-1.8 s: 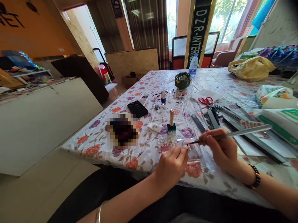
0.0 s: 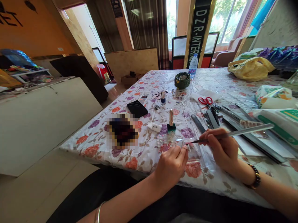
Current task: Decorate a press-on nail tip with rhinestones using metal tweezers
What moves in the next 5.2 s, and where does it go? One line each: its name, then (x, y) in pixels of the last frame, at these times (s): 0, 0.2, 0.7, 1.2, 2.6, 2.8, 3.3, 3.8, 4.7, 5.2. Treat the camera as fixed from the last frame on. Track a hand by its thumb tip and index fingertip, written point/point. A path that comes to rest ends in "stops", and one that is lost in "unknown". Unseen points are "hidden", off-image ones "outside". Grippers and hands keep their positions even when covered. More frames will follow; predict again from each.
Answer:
long thin silver nail tool: (230, 134) (235, 132) (236, 129) (236, 129) (240, 133) (244, 136) (244, 146) (237, 140) (240, 145) (241, 158)
left hand: (188, 154)/(187, 152) (187, 153)/(187, 150) (186, 150)/(189, 154) (190, 151)/(190, 154) (187, 149)/(188, 149) (186, 146)/(186, 148) (185, 145)/(186, 146) (184, 146)/(186, 147) (184, 145)/(186, 145) (185, 146)/(185, 144)
right hand: (206, 138)/(205, 138) (213, 134)/(210, 135) (215, 131)/(212, 133) (215, 131)/(211, 132) (217, 135)/(213, 135) (222, 137)/(216, 137) (222, 145)/(220, 143) (211, 147)/(215, 145) (210, 149)/(214, 145) (209, 155)/(219, 159)

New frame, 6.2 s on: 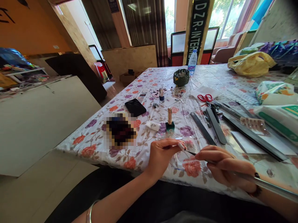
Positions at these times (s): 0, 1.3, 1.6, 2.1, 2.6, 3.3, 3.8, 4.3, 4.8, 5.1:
long thin silver nail tool: (241, 175) (243, 155) (243, 154) (242, 155) (242, 156) (243, 157) (242, 156) (243, 155) (243, 154) (245, 150)
right hand: (209, 164)/(215, 178) (209, 155)/(218, 153) (207, 155)/(216, 155) (208, 156)/(217, 157) (208, 156)/(217, 157) (208, 156)/(218, 159) (207, 156)/(220, 156) (207, 155)/(218, 154) (207, 155)/(218, 153) (213, 150)/(227, 147)

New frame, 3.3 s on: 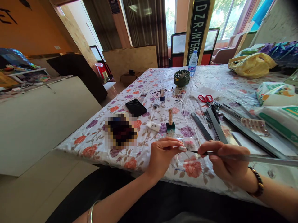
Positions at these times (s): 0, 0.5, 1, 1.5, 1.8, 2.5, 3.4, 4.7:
long thin silver nail tool: (244, 157) (243, 156) (244, 156) (243, 155) (246, 150) (242, 154) (241, 151) (242, 149)
left hand: (187, 149)/(185, 147) (186, 149)/(185, 147) (187, 150)/(185, 147) (187, 150)/(186, 148) (186, 150)/(186, 148) (185, 149)/(185, 146) (187, 150)/(185, 148) (188, 154)/(190, 157)
right hand: (209, 157)/(219, 160) (208, 156)/(221, 157) (208, 155)/(219, 155) (207, 156)/(219, 153) (214, 151)/(228, 148) (210, 155)/(218, 153) (213, 153)/(221, 149) (213, 153)/(217, 149)

